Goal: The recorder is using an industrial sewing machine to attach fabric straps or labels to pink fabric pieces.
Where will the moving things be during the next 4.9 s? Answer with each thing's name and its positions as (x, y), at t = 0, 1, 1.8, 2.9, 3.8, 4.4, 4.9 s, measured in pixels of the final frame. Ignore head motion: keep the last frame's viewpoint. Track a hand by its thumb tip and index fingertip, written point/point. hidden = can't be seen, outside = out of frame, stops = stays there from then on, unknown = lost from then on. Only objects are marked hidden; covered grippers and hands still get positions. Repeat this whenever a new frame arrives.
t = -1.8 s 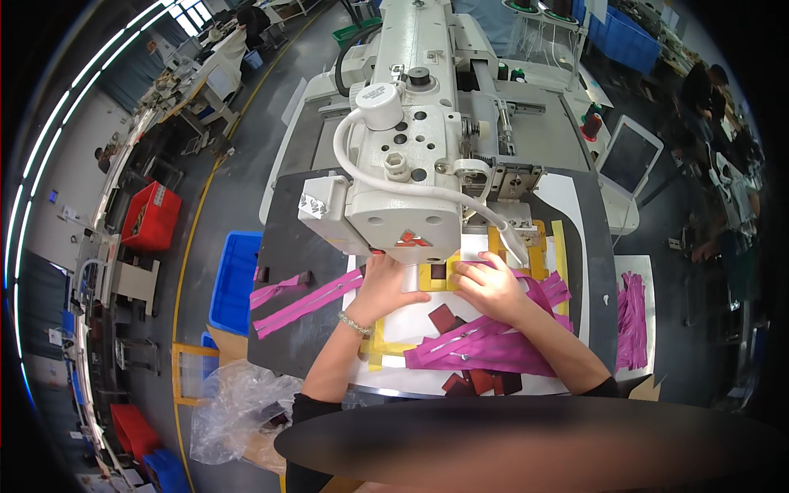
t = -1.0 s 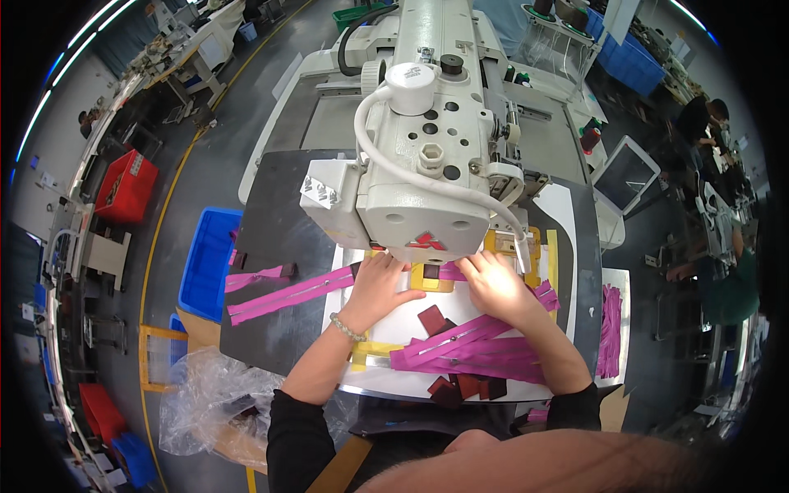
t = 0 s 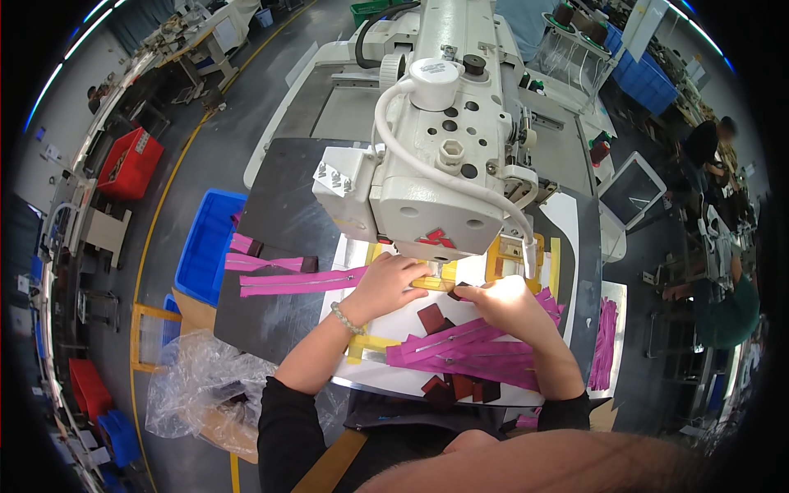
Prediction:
pink zipper with dark end tab: (499, 296) (436, 320) (432, 330) (437, 322) (462, 310) (469, 302) (316, 289)
left hand: (427, 294)/(429, 272) (423, 286)/(424, 285) (419, 278)/(417, 287) (422, 290)/(418, 288) (419, 279)/(416, 277) (424, 307)/(428, 278) (334, 256)/(341, 252)
right hand: (479, 300)/(459, 290) (430, 341)/(434, 319) (430, 321)/(435, 324) (445, 339)/(452, 323) (490, 342)/(474, 326) (494, 350)/(469, 328) (383, 394)/(340, 329)

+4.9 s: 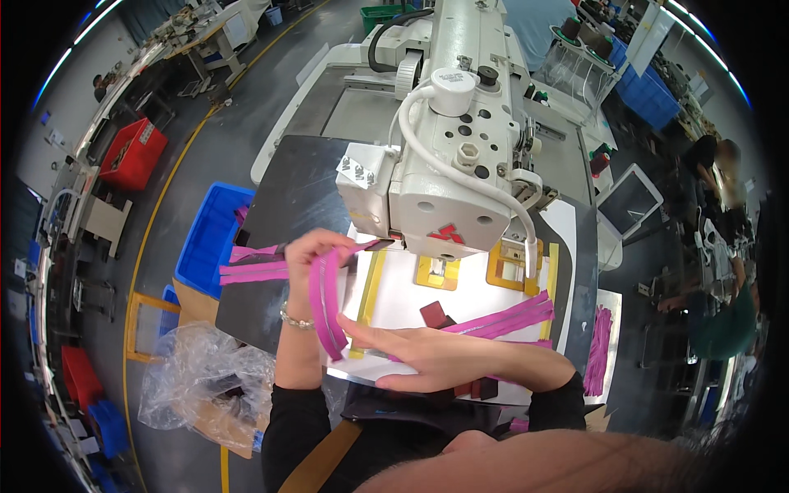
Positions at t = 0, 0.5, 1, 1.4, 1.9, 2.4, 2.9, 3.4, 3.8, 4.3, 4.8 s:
pink zipper with dark end tab: (324, 281) (316, 210) stops
dark red fabric tab: hidden hidden hidden (460, 368) (482, 372) (462, 369) (457, 345) (445, 329) (449, 306) stops
pile of dark red fabric tabs: (472, 389) (453, 376) (438, 375) (442, 372) (447, 372) (452, 372) stops
left hand: (343, 249)/(350, 247) (244, 219)/(234, 212) (409, 296)/(409, 306) (430, 318)/(442, 314) (448, 388)/(469, 379) (444, 379)/(461, 379) (441, 365)/(459, 366) (431, 353)/(446, 353) (447, 325)/(443, 314) (441, 314)/(436, 310) (443, 309)/(433, 306)
right hand: (386, 386)/(347, 320) (449, 413)/(425, 405) (450, 396)/(435, 391) (452, 391)/(456, 383) (491, 376)/(494, 373) (478, 373)/(482, 370) (468, 338)/(457, 338) (448, 331)/(448, 327) (451, 319)/(452, 317) (451, 315)/(449, 307) (446, 318)/(446, 311)

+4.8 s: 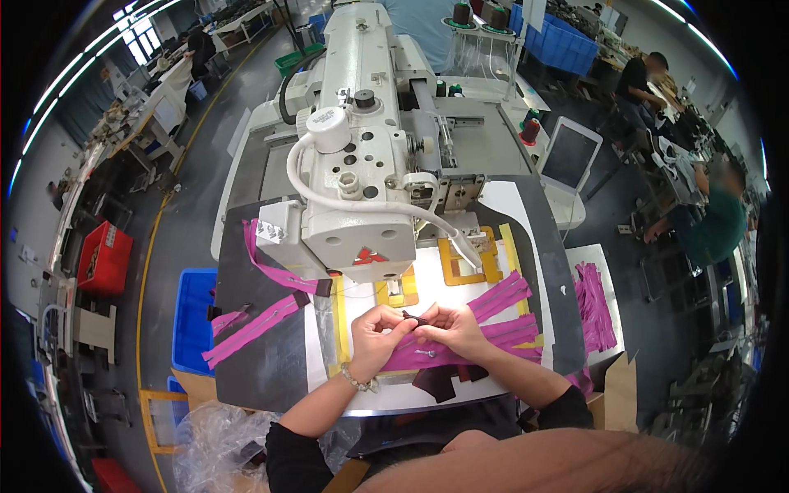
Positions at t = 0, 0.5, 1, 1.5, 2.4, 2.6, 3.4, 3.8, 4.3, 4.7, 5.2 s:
dark red fabric tab: (413, 319) (413, 319) (412, 319) (411, 318) (415, 316) (415, 315) (413, 319) (399, 293) (396, 285) stops
left hand: (413, 324)/(403, 324) (413, 323)/(401, 326) (413, 325)/(401, 324) (413, 323)/(401, 322) (413, 321)/(406, 327) (412, 320)/(405, 327) (411, 327)/(402, 332) (388, 305)/(383, 305) (394, 310)/(393, 293) stops
right hand: (419, 331)/(418, 325) (418, 331)/(418, 326) (419, 329)/(418, 326) (418, 328)/(418, 326) (422, 323)/(422, 324) (421, 323)/(421, 324) (422, 324)/(424, 325) (401, 296)/(411, 303) (396, 284)/(404, 292) (395, 286)/(406, 294) (423, 294)/(423, 285)

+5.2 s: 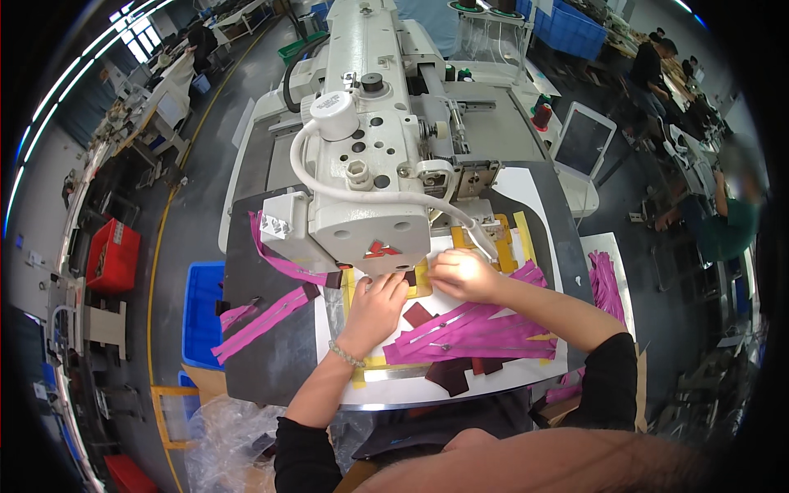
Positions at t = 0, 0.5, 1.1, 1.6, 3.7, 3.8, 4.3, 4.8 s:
pink zipper: (470, 307) (470, 307) (470, 307) (467, 307) (471, 268) (470, 270) (473, 273) (480, 276)
right hand: (436, 284)/(436, 275) (439, 299)/(420, 281) (439, 300)/(422, 284) (452, 330)/(453, 318) (454, 265)/(448, 260) (452, 265)/(446, 258) (437, 224)/(433, 210) (456, 288)/(440, 280)

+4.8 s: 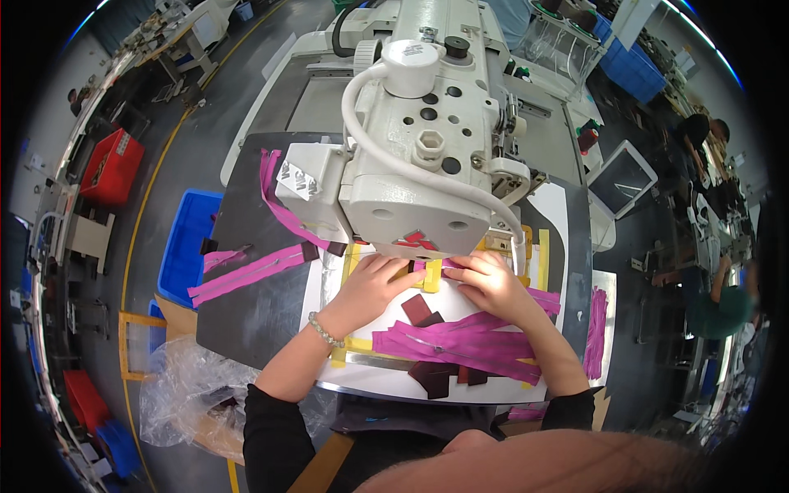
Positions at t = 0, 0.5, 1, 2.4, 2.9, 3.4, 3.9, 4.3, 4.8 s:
pink zipper: (491, 282) (494, 285) (530, 297) (538, 303) stops
left hand: (397, 287)/(418, 272) (401, 296)/(423, 279) (403, 300)/(426, 284) (404, 300)/(420, 288) (407, 301)/(420, 287) (406, 306)/(423, 289) (399, 316)/(411, 300) (397, 316)/(410, 300) (405, 301)/(421, 286)
right hand: (463, 287)/(450, 275) (468, 287)/(455, 275) (470, 289)/(459, 278) (471, 295)/(464, 284) (473, 292)/(468, 282) (469, 299)/(461, 284) (468, 290)/(457, 278) stops

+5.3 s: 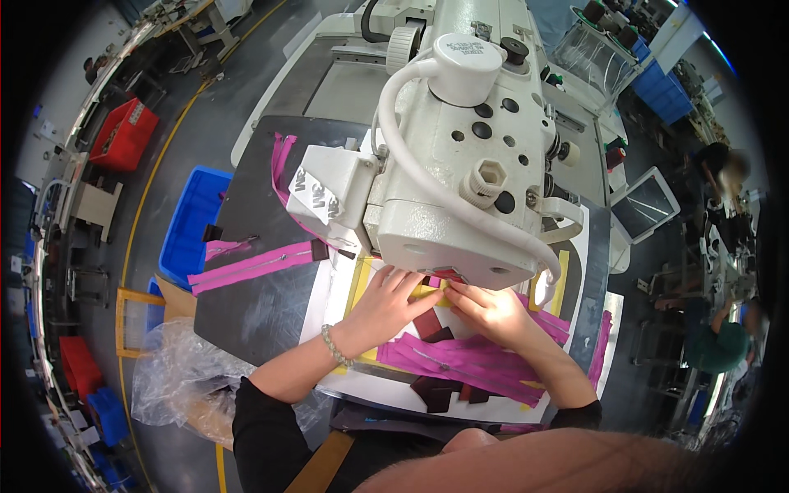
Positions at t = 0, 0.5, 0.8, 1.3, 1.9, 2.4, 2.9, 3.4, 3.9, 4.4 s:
pink zipper: (524, 311) (515, 305) (517, 304) (518, 307) (512, 302) stops
left hand: (414, 307)/(436, 291) (409, 297)/(423, 279) (411, 298)/(429, 282) (415, 299)/(430, 280) (421, 297)/(435, 275) (420, 297)/(433, 277) (415, 298)/(417, 266) (409, 294)/(422, 273) stops
right hand: (461, 308)/(451, 292) (459, 308)/(450, 291) (459, 308)/(450, 290) (458, 308)/(450, 292) (454, 310)/(449, 292) (442, 312)/(441, 287) (437, 307)/(439, 289) stops

